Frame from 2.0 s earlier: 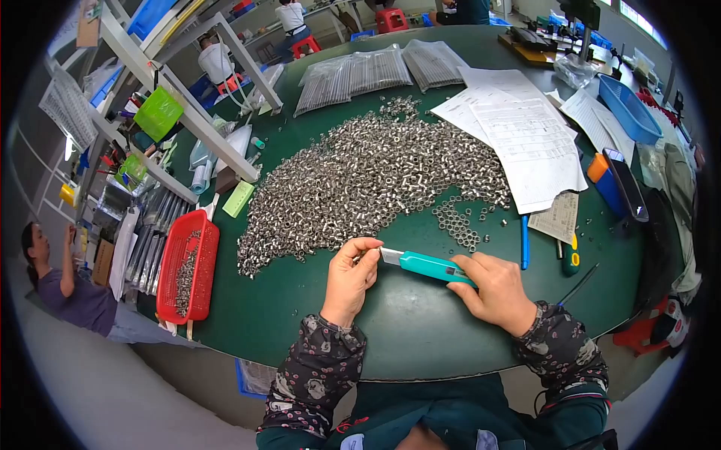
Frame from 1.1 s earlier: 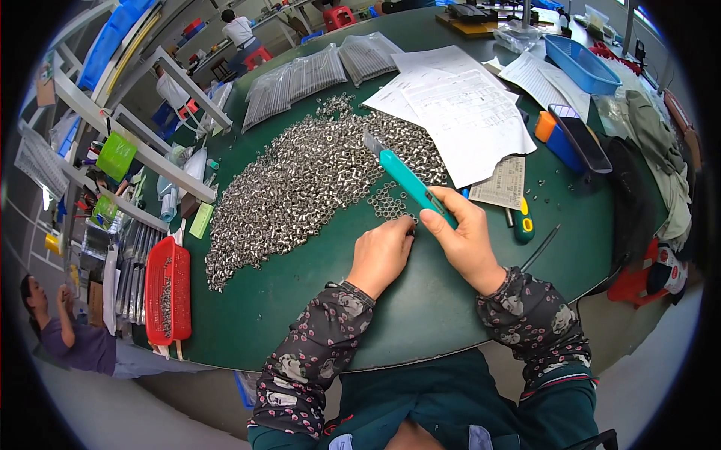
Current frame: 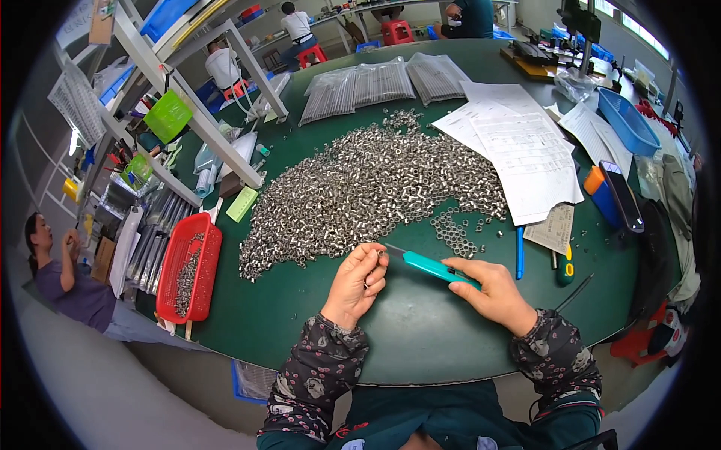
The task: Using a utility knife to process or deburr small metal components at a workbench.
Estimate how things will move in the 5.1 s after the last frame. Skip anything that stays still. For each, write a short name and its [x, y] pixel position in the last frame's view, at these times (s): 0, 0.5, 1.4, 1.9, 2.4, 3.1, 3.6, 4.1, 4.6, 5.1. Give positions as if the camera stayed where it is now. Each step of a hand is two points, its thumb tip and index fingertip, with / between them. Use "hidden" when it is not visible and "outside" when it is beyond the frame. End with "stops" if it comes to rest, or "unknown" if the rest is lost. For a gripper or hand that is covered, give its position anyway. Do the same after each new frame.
teal utility knife: [435, 269] [431, 276] [430, 273] [430, 273] [428, 276] [426, 280] [427, 282] [432, 273] stops
handful of small metal rings: [373, 258] [378, 257] [378, 260] [379, 262] [378, 263] [371, 274] [373, 284] [373, 269] [366, 259] [365, 262]
left hand: [372, 252]/[380, 247] [373, 252]/[382, 250] [373, 250]/[382, 256] [374, 249]/[382, 258] [373, 250]/[380, 263] [373, 252]/[372, 271] [381, 263]/[368, 282] [372, 254]/[373, 272] [371, 254]/[375, 250] [375, 257]/[380, 254]

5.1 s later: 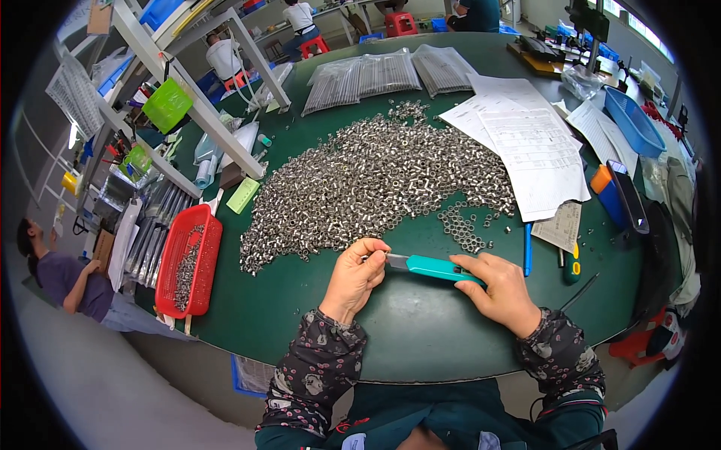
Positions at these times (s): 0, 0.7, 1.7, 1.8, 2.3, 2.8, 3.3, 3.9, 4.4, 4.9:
teal utility knife: [437, 269] [451, 266] [436, 276] [436, 271] [436, 274] [452, 251] [437, 269] [445, 257] [436, 274] [441, 266]
left hand: [380, 252]/[385, 249] [363, 239]/[375, 236] [380, 251]/[386, 246] [380, 251]/[385, 246] [376, 246]/[381, 240] [376, 245]/[383, 243] [376, 248]/[379, 240] [377, 250]/[383, 245] [382, 252]/[387, 245] [373, 246]/[379, 240]
right hand: [460, 287]/[458, 260] [477, 276]/[470, 253] [457, 293]/[452, 272] [457, 292]/[454, 269] [456, 292]/[453, 273] [468, 276]/[471, 250] [458, 288]/[457, 265] [461, 285]/[463, 260] [457, 292]/[456, 269] [459, 284]/[459, 262]

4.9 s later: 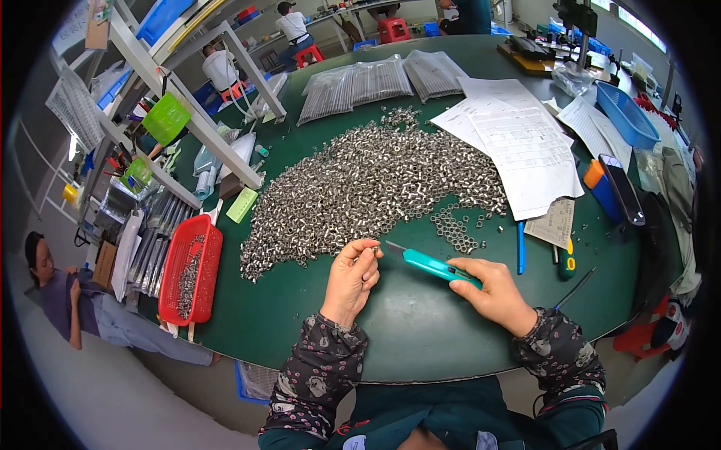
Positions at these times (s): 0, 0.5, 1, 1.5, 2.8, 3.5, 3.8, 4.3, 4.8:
teal utility knife: [435, 267] [428, 274] [432, 266] [430, 274] [476, 209] [441, 256] [429, 270] stops
handful of small metal rings: [367, 253] [373, 254] [371, 254] [375, 256] hidden [370, 276] [370, 261] [374, 260] [376, 261]
left hand: [368, 250]/[374, 243] [374, 250]/[379, 245] [372, 249]/[378, 245] [374, 251]/[383, 248] [450, 255]/[443, 244] [375, 250]/[376, 251] [368, 250]/[376, 247] [371, 252]/[378, 251] [370, 253]/[380, 255]
right hand: [454, 284]/[453, 262] [449, 289]/[445, 274] [452, 285]/[452, 262] [449, 290]/[446, 272] [487, 240]/[487, 221] [457, 278]/[458, 254] [448, 288]/[446, 268] [448, 292]/[444, 276] [451, 290]/[447, 271]

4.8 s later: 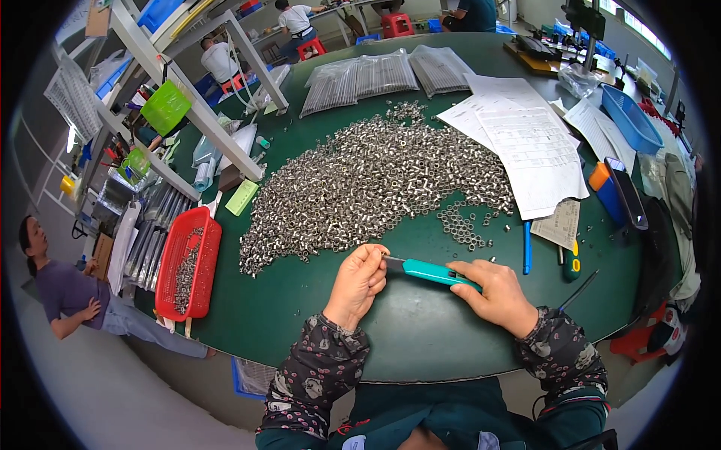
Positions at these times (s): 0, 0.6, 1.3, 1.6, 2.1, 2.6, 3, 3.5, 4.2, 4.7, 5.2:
teal utility knife: [434, 273] [435, 273] [434, 274] [434, 275] [434, 275] [435, 275] [434, 273] [434, 274] [433, 278] [450, 253] [447, 257]
handful of small metal rings: [381, 258] [381, 260] [380, 264] [379, 266] [374, 268] [365, 277] [380, 263] [380, 264] [376, 271] [370, 267] [361, 274]
left hand: [375, 249]/[385, 252] [375, 248]/[385, 256] [374, 246]/[381, 261] [375, 247]/[380, 264] [373, 247]/[382, 261] [372, 249]/[382, 253] [378, 252]/[385, 257] [378, 251]/[382, 261] [375, 251]/[373, 270] [368, 247]/[375, 273] [364, 246]/[374, 252]
right hand: [457, 289]/[453, 270] [458, 289]/[456, 265] [459, 290]/[457, 265] [458, 291]/[457, 266] [459, 290]/[457, 265] [457, 291]/[455, 269] [458, 289]/[455, 267] [459, 289]/[458, 264] [458, 293]/[456, 267] [469, 276]/[471, 247] [471, 276]/[470, 251]

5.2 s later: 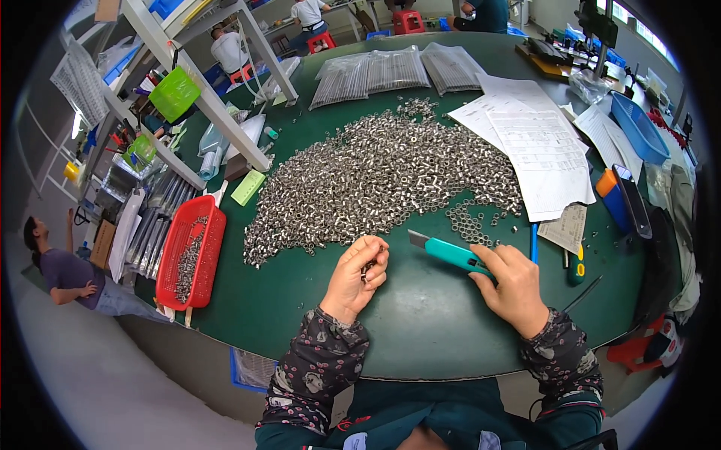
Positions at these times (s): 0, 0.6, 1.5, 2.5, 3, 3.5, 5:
teal utility knife: [455, 255] [447, 267] [442, 273] [442, 272] [440, 268] [435, 273] [444, 266]
handful of small metal rings: [367, 269] [379, 250] [388, 252] [380, 251] [379, 251] [380, 254] [373, 270]
left hand: [372, 241]/[382, 248] [377, 242]/[384, 244] [385, 248]/[392, 245] [386, 248]/[387, 242] [387, 248]/[389, 244] [378, 244]/[384, 241] [383, 247]/[385, 244]
right hand: [477, 275]/[478, 250] [470, 285]/[470, 260] [464, 290]/[457, 272] [464, 288]/[460, 273] [464, 288]/[462, 265] [456, 292]/[453, 270] [466, 286]/[465, 260]

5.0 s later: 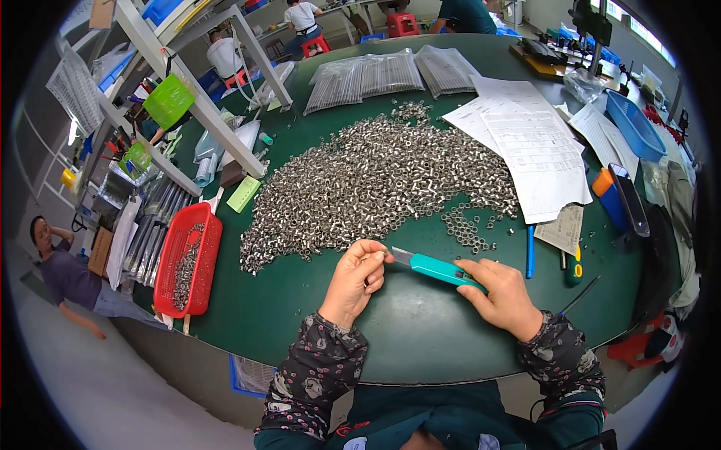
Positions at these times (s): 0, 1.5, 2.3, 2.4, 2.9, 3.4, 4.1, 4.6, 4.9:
handful of small metal rings: [370, 274] [374, 257] [370, 262] [369, 262] [372, 260] [367, 258] [369, 260] [369, 266] [378, 254]

